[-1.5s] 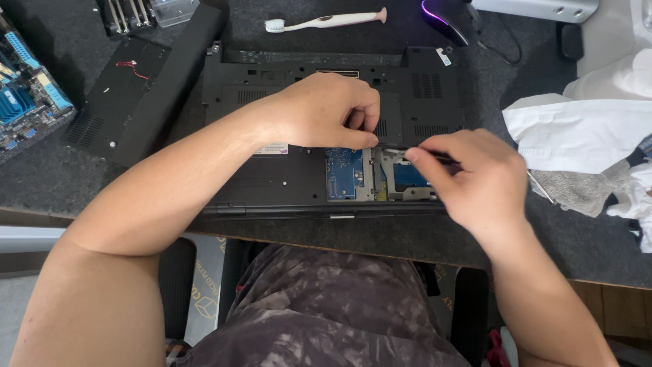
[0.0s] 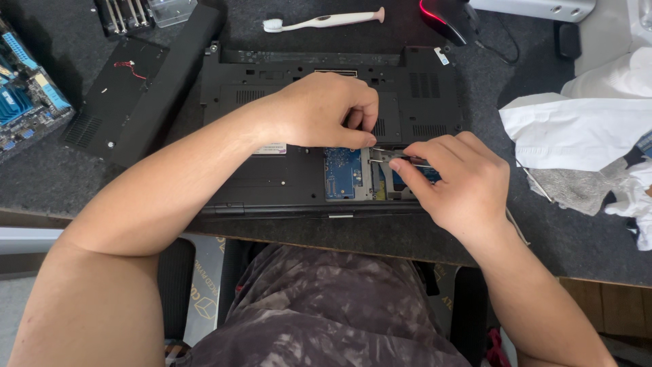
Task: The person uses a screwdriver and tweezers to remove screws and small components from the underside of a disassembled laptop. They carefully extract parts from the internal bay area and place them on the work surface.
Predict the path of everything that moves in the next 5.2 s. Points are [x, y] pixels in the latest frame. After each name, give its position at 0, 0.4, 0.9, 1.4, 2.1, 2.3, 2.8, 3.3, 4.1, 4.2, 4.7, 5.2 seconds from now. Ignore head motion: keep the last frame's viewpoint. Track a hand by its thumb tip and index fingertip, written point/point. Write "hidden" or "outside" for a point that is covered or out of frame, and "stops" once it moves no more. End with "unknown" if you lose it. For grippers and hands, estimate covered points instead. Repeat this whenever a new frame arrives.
metal tweezers: [410, 159] [409, 159] [409, 159] [408, 160] [438, 140] [488, 121] [508, 136] stops
thin metal screwdriver: [515, 224] [515, 224] [515, 224] [515, 224] [509, 217] [508, 215] [505, 211] [462, 115] [384, 143] [382, 145] stops
right hand: [396, 154]/[409, 158] [396, 154]/[408, 160] [396, 155]/[406, 160] [397, 154]/[407, 160] [436, 137]/[445, 134] [502, 130]/[501, 121] [501, 219]/[516, 209] [477, 109]/[482, 102] [383, 128]/[390, 127] [379, 131]/[385, 130] [376, 131]/[382, 130] [372, 135]/[385, 132]

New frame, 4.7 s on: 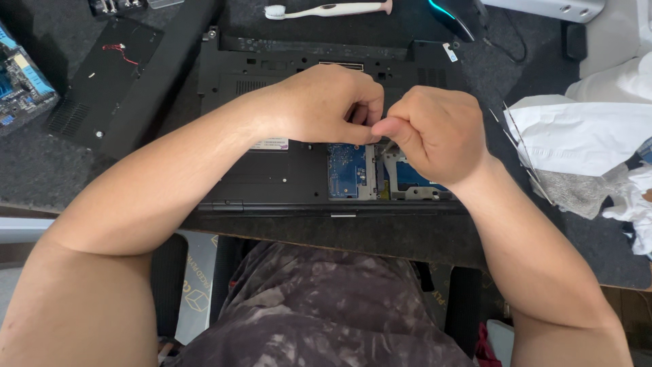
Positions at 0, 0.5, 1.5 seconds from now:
right hand: [383, 129]/[388, 128] [379, 133]/[391, 129] [375, 139]/[392, 132]

